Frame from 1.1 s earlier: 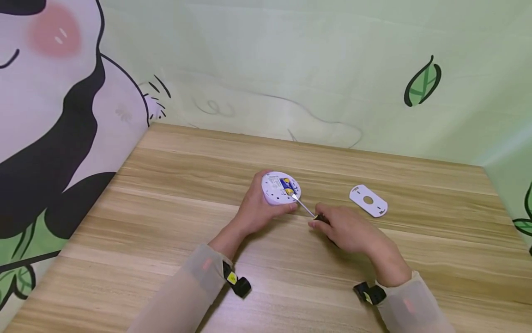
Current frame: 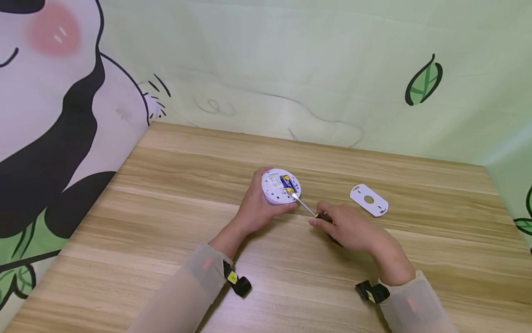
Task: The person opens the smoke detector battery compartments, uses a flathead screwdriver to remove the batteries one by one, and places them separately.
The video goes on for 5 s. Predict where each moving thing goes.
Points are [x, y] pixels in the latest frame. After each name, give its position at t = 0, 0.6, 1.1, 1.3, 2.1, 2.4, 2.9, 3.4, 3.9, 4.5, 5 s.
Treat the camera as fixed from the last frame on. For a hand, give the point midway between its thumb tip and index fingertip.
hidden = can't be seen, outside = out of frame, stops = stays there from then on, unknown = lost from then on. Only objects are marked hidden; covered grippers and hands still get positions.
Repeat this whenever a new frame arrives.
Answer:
round white smoke detector: [281, 187] [281, 187] [281, 187] [281, 187] [282, 188] [282, 188] [283, 189] [284, 191] [285, 192] [287, 194] [289, 197]
black and yellow flathead screwdriver: [318, 216] [320, 216] [322, 216] [325, 211] [332, 206] [334, 206] [335, 208] [337, 214] [339, 215] [339, 216] [330, 209]
blue and yellow battery: [286, 186] [286, 186] [287, 185] [287, 186] [288, 187] [288, 187] [289, 188] [290, 190] [291, 191] [293, 194] [296, 197]
blue and yellow battery: [290, 182] [290, 181] [290, 181] [291, 182] [291, 183] [292, 183] [293, 185] [294, 187] [295, 188] [297, 191] [299, 194]
right hand: [308, 218] [310, 218] [312, 218] [315, 215] [323, 206] [325, 207] [326, 209] [327, 213] [329, 214] [329, 212] [322, 202]

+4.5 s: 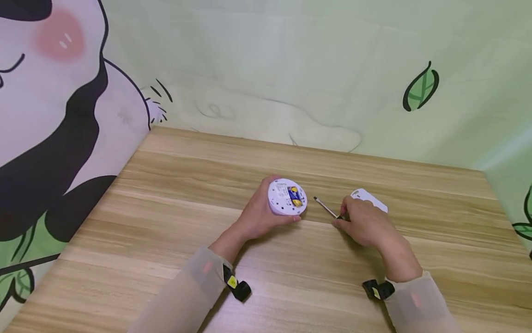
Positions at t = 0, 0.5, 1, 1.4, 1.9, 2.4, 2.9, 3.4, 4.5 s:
round white smoke detector: [287, 197] [289, 200] [291, 203] [293, 206] stops
blue and yellow battery: [293, 197] [296, 200] [298, 204] [299, 207] [302, 210] [303, 210] [309, 210] [315, 204] [351, 187]
blue and yellow battery: [297, 194] [299, 197] [301, 200] [303, 204] [306, 206] [306, 206] [304, 215] stops
left hand: [284, 195] [286, 196] [289, 200] [290, 203] stops
right hand: [329, 215] [322, 205] [309, 208] [302, 214] [299, 218] [300, 217] [307, 212] [314, 208] [347, 192]

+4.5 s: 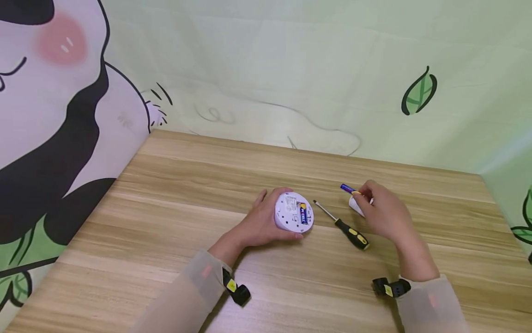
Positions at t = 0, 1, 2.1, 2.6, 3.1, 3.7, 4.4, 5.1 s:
blue and yellow battery: [349, 190] [380, 195] [381, 202] [380, 201] [380, 201] [380, 201] hidden hidden
right hand: [346, 194] [375, 195] [375, 204] [374, 201] [372, 197] [361, 198] [351, 203] [342, 208]

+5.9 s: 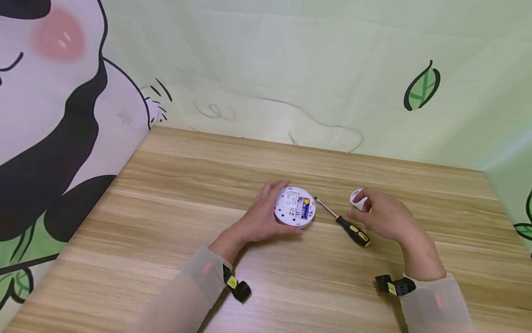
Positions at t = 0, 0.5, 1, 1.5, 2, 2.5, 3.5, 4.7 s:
black and yellow flathead screwdriver: [343, 221] [343, 221] [343, 221] [343, 221] [343, 221] [343, 221] [343, 222] [347, 207]
blue and yellow battery: [306, 208] [306, 211] [305, 211] [302, 214] [298, 216] [294, 216] [293, 215] [290, 210]
right hand: [341, 205] [340, 205] [341, 205] [341, 205] [340, 205] [340, 205] [332, 220] [337, 208]

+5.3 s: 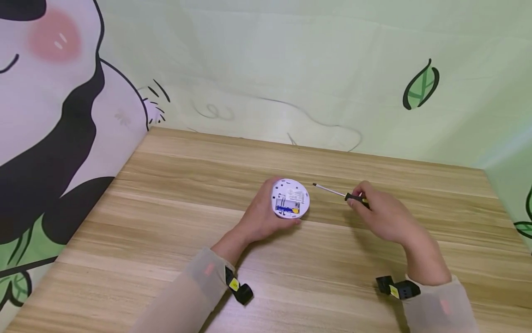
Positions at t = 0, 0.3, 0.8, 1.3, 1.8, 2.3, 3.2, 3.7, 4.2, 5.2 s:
black and yellow flathead screwdriver: [348, 196] [347, 199] [343, 205] [340, 210] [335, 213] [333, 214] [333, 217] [334, 216] [334, 216] [333, 211]
right hand: [340, 198] [337, 201] [334, 206] [331, 211] [327, 214] stops

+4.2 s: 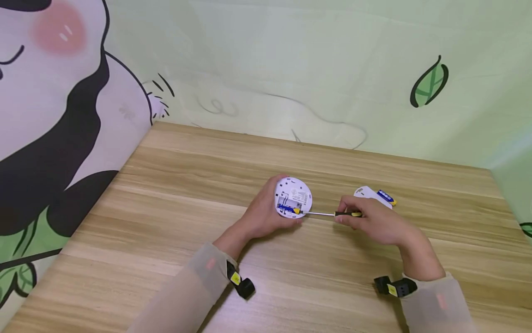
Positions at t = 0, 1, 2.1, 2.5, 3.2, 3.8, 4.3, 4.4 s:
black and yellow flathead screwdriver: [338, 214] [338, 208] [341, 204] [343, 203] [346, 197] [348, 196] [351, 199] [352, 200]
right hand: [328, 215] [330, 212] [333, 208] [334, 206] [335, 202] [338, 198] [343, 202] [343, 202]

